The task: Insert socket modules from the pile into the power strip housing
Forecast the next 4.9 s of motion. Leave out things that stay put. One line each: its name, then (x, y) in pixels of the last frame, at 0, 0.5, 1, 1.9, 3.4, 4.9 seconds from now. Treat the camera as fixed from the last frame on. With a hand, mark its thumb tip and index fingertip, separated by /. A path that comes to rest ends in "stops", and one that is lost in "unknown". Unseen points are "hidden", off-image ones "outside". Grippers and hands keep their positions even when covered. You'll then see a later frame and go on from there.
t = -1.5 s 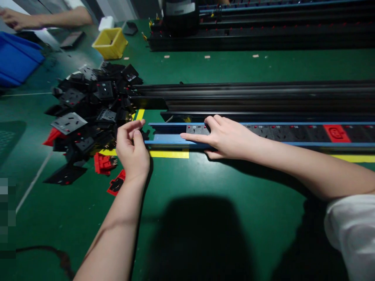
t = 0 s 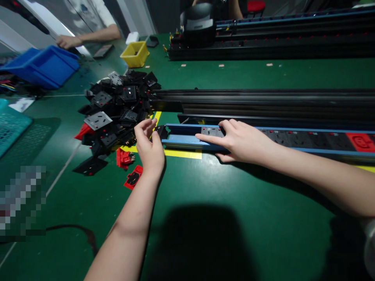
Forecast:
left hand: (158, 133)/(153, 122) (156, 134)/(157, 126) (157, 134)/(158, 133) (151, 125)/(156, 121) (160, 124)/(160, 119) (164, 127)/(165, 123)

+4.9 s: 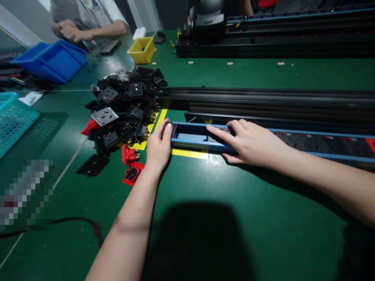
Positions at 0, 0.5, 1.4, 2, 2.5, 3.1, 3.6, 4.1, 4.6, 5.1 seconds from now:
black socket module: (171, 130) (171, 131) (177, 131) (185, 132) (201, 134) (204, 134) (210, 134) stops
left hand: (171, 125)/(172, 121) (174, 127)/(172, 119) (181, 131)/(170, 123) (183, 131)/(176, 129) (204, 146)/(193, 130) (206, 151)/(196, 127) (206, 149)/(203, 134) (169, 129)/(164, 121) (158, 131)/(150, 124) (154, 132)/(148, 125)
right hand: (225, 150)/(208, 127) (225, 150)/(213, 123) (225, 150)/(215, 121) (223, 151)/(215, 120) (225, 151)/(216, 120) (224, 151)/(216, 120) (224, 151)/(215, 121) (225, 150)/(212, 124) stops

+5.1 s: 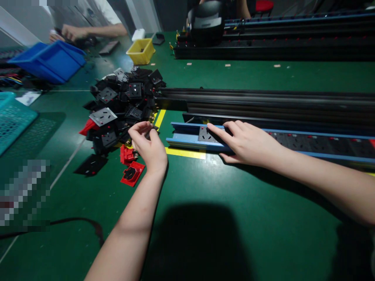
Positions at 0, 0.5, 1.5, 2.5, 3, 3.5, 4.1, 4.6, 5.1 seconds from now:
black socket module: (150, 131) (151, 129) (150, 129) (164, 131) (164, 130) (164, 129) (170, 130) stops
left hand: (152, 132)/(147, 125) (152, 136)/(144, 124) (153, 122)/(149, 122) (152, 123)/(161, 120) (153, 122)/(162, 121) (153, 122)/(163, 120) (168, 125)/(170, 121) (171, 127)/(169, 121) (171, 126)/(170, 121)

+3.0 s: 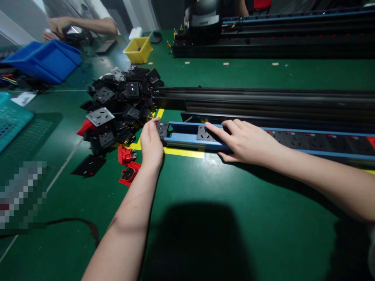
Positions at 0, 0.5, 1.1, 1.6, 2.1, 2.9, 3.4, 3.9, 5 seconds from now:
black socket module: (204, 133) (204, 133) (204, 133) (204, 133) (204, 133) (204, 133) (204, 133) (204, 133) (215, 135)
black socket module: (162, 130) (162, 129) (168, 130) (168, 130) (168, 130) (175, 130) (179, 131) (191, 132) (201, 132)
left hand: (151, 121)/(160, 120) (151, 122)/(161, 120) (165, 124)/(168, 120) (169, 126)/(167, 120) (169, 126)/(168, 120) (173, 127)/(172, 121) (177, 129)/(169, 131) (186, 135)/(184, 127) (197, 146)/(195, 131)

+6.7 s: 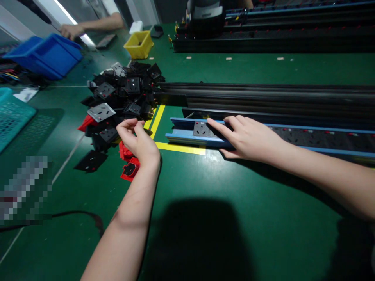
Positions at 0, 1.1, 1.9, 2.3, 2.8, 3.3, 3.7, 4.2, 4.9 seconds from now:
black socket module: (146, 133) (160, 132) (152, 127) (148, 127) (155, 123) (162, 125) (162, 123) (164, 124) (165, 125)
left hand: (135, 124)/(136, 123) (145, 121)/(142, 121) (151, 129)/(138, 121) (147, 129)/(137, 120) (153, 132)/(152, 112) (160, 127)/(155, 120) (161, 124)/(157, 117) (159, 124)/(160, 117) (159, 120)/(163, 118)

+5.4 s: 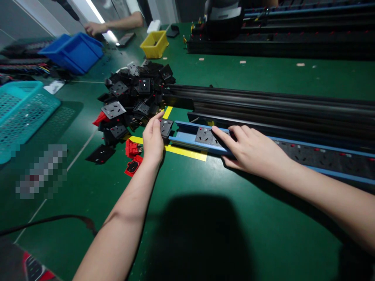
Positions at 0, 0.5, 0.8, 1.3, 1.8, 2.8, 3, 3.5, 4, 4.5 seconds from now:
black socket module: (203, 136) (203, 136) (203, 136) (203, 136) (203, 136) (203, 136) (203, 136) (205, 135) (208, 135) (218, 139)
black socket module: (166, 128) (169, 128) (170, 128) (175, 130) (175, 130) (186, 132) (190, 133) (192, 133) (195, 134) (204, 136)
left hand: (157, 119)/(165, 115) (158, 118)/(169, 118) (160, 118)/(171, 118) (168, 121)/(174, 119) (173, 124)/(174, 118) (181, 129)/(178, 128) (187, 133)/(183, 131) (201, 149)/(186, 128) (201, 149)/(189, 130) (200, 148)/(197, 135)

